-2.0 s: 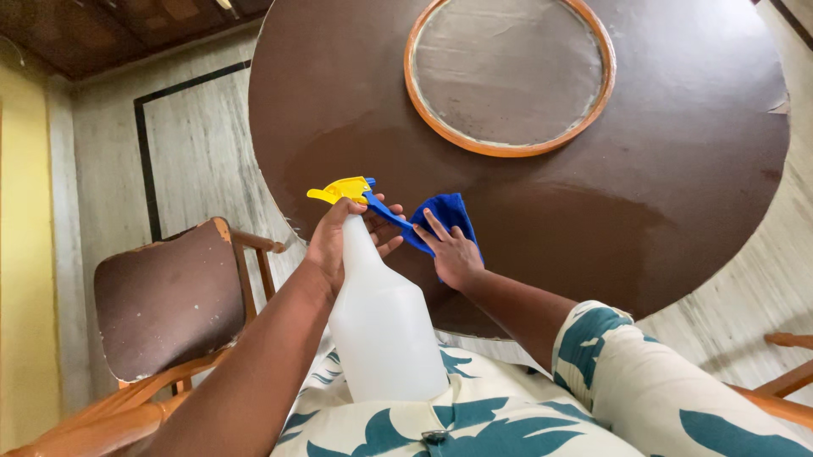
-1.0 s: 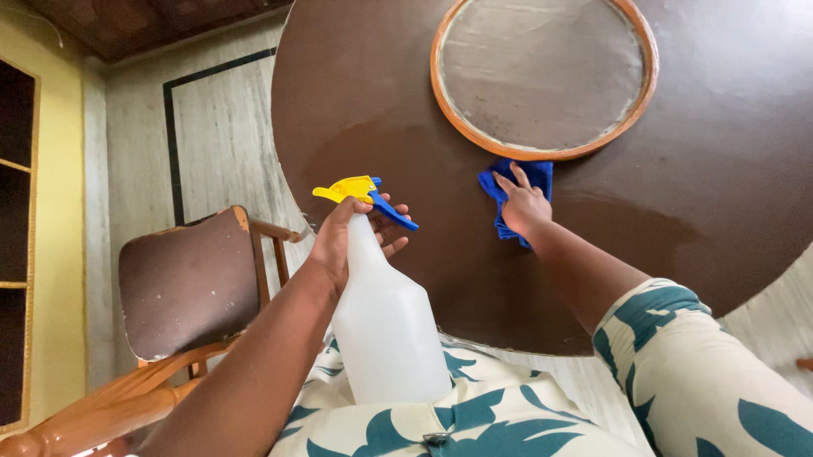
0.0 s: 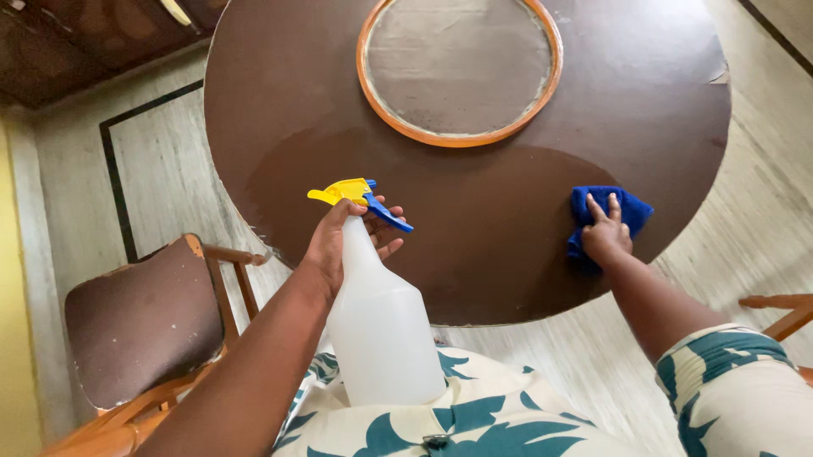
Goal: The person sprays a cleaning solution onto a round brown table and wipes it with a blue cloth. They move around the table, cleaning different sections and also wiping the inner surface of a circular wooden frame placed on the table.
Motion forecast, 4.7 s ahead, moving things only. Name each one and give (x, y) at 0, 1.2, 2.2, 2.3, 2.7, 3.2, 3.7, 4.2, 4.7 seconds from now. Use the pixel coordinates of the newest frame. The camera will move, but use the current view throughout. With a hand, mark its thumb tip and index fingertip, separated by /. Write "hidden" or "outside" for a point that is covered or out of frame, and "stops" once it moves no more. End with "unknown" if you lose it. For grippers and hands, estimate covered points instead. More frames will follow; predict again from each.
white spray bottle with yellow and blue trigger: (376, 308) (310, 384) (418, 363) (432, 357) (475, 335) (493, 325) (486, 315) (471, 310) (479, 311)
blue cloth: (607, 221) (452, 287) (545, 278) (562, 275) (606, 256) (632, 229) (628, 235) (598, 261) (599, 265)
left hand: (363, 208)/(378, 201) (303, 283)/(328, 269) (410, 258)/(425, 246) (426, 250)/(440, 240) (462, 229)/(472, 218) (474, 221)/(478, 212) (467, 212)/(475, 205) (465, 204)/(477, 196) (482, 209)/(491, 201)
right hand: (589, 229)/(589, 195) (445, 307)/(432, 267) (540, 293)/(528, 255) (557, 287)/(545, 249) (598, 268)/(589, 229) (623, 239)/(614, 202) (612, 245)/(610, 210) (581, 269)/(585, 232) (582, 275)/(594, 236)

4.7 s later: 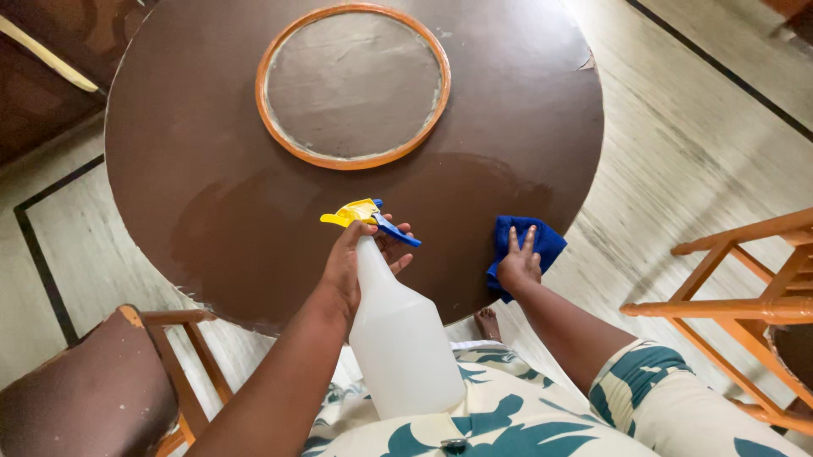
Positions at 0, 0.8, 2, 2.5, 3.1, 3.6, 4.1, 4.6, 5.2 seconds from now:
white spray bottle with yellow and blue trigger: (393, 324) (476, 257) (516, 236) (508, 240) (497, 243) (474, 262) (466, 262) (464, 262) (472, 260)
blue cloth: (522, 250) (558, 204) (578, 162) (578, 162) (577, 159) (535, 141) (449, 197) (442, 164) (526, 111)
left hand: (373, 228)/(386, 217) (449, 163)/(453, 160) (484, 147)/(485, 145) (477, 149)/(480, 148) (460, 154)/(461, 152) (426, 180)/(429, 177) (412, 185)/(415, 180) (407, 188)/(407, 186) (417, 185)/(419, 183)
right hand: (509, 263)/(513, 224) (545, 217)/(550, 180) (567, 172)/(558, 141) (568, 171)/(558, 141) (567, 170)/(559, 138) (525, 154)/(509, 125) (461, 218)/(432, 211) (447, 180)/(422, 170) (519, 122)/(501, 99)

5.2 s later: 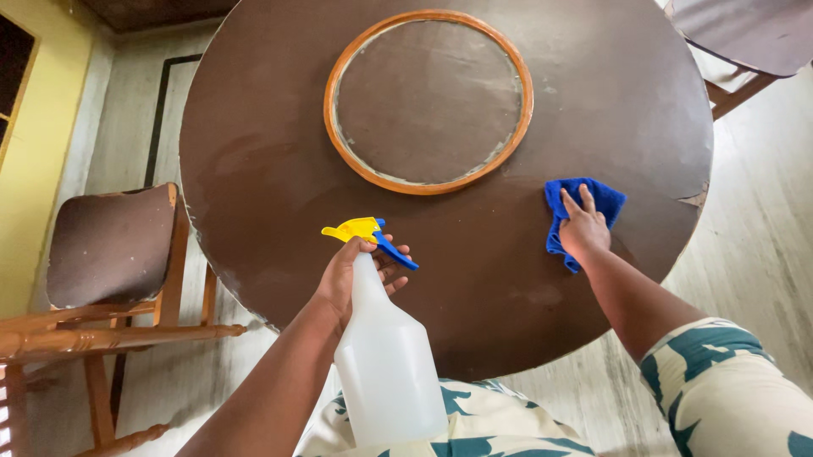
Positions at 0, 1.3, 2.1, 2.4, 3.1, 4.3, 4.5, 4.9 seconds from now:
white spray bottle with yellow and blue trigger: (381, 345) (406, 351) (396, 360) (378, 359) (380, 367) (510, 324) (504, 331) (495, 340)
blue cloth: (582, 215) (478, 296) (630, 281) (603, 299) (542, 325) (657, 236) (663, 227) (658, 233)
left hand: (371, 245)/(387, 239) (411, 248)/(426, 243) (399, 255)/(414, 248) (380, 253)/(397, 246) (391, 264)/(409, 255) (501, 218)/(502, 212) (485, 225)/(489, 219) (478, 235)/(484, 226)
right hand: (567, 222)/(563, 188) (480, 330)/(455, 311) (616, 288)/(613, 253) (584, 305)/(588, 272) (523, 328)/(536, 297) (644, 239)/(648, 205) (655, 232)/(655, 198) (644, 234)/(651, 204)

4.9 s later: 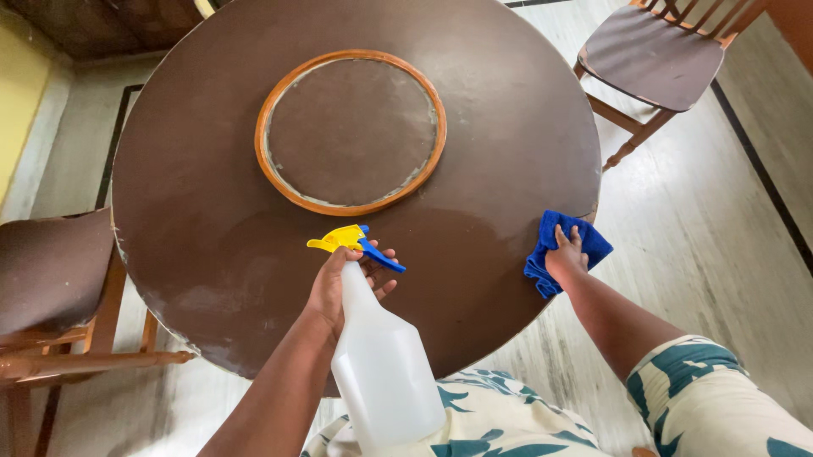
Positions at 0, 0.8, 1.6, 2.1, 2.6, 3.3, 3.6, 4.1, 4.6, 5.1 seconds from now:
white spray bottle with yellow and blue trigger: (376, 349) (378, 374) (468, 304) (470, 318) (451, 337) (475, 328) (497, 297) (523, 272) (529, 276) (512, 292)
blue cloth: (564, 250) (505, 299) (552, 223) (570, 197) (557, 230) (540, 254) (559, 225) (576, 182) (583, 160) (561, 166)
left hand: (358, 252)/(372, 244) (369, 277)/(386, 268) (436, 216)/(439, 209) (426, 233)/(430, 227) (409, 250)/(415, 239) (439, 237)/(443, 226) (457, 211)/(458, 202) (479, 190)/(479, 187) (482, 207)/(485, 206) (457, 220)/(456, 215)
right hand: (552, 252)/(558, 224) (490, 306)/(495, 272) (541, 231)/(537, 198) (559, 204)/(557, 174) (546, 237)/(546, 208) (522, 262)/(532, 228) (543, 234)/(547, 200) (565, 188)/(560, 161) (573, 166)/(563, 140) (547, 178)/(536, 151)

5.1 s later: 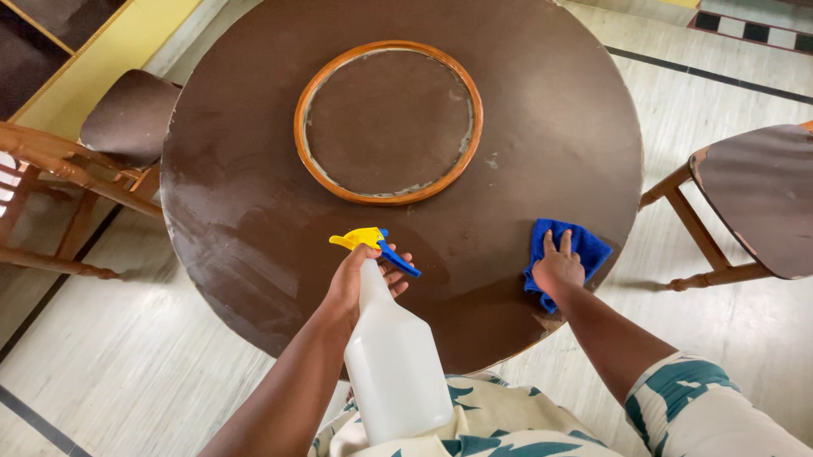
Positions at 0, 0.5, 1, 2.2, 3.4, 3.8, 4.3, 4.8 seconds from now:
white spray bottle with yellow and blue trigger: (387, 345) (352, 352) (363, 347) (351, 350) (349, 349) (358, 349) (380, 351) (399, 355)
blue cloth: (564, 258) (449, 266) (414, 280) (471, 221) (467, 211) (547, 205) (608, 233) (563, 255)
left hand: (376, 252)/(390, 247) (330, 260)/(346, 252) (339, 255)/(355, 248) (323, 263)/(337, 257) (318, 261)/(333, 255) (332, 258)/(348, 253) (361, 255)/(374, 249) (378, 259)/(391, 252)
right hand: (541, 261)/(549, 229) (439, 287)/(427, 254) (420, 303)/(395, 285) (455, 236)/(447, 206) (462, 224)/(446, 199) (531, 214)/(526, 184) (587, 238)/(594, 208) (538, 265)/(542, 230)

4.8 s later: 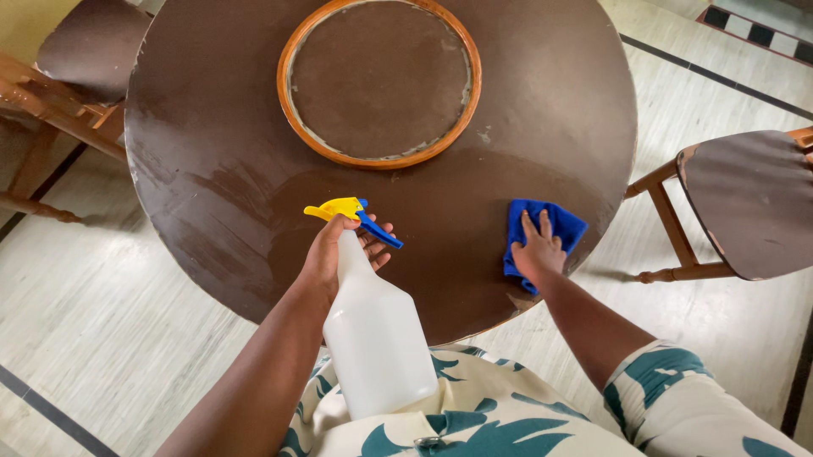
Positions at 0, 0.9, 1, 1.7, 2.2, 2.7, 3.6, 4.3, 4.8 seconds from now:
white spray bottle with yellow and blue trigger: (368, 321) (381, 316) (384, 309) (474, 251) (473, 262) (474, 279) (548, 214) (579, 200) (575, 207)
blue cloth: (542, 237) (528, 262) (539, 259) (603, 201) (610, 180) (573, 222) (610, 154) (614, 129) (615, 127)
left hand: (355, 222)/(370, 217) (391, 223)/(406, 221) (391, 215)/(406, 213) (460, 157)/(465, 157) (443, 173)/(449, 169) (451, 184)/(458, 178) (519, 131)/(517, 130) (540, 118)/(540, 116) (534, 126)/(536, 127)
right hand: (517, 245)/(526, 211) (516, 269)/(525, 233) (527, 264)/(535, 229) (597, 204)/(595, 170) (604, 188)/(602, 154) (560, 233)/(558, 199) (607, 165)/(600, 127) (610, 138)/(601, 103) (608, 137)/(602, 102)

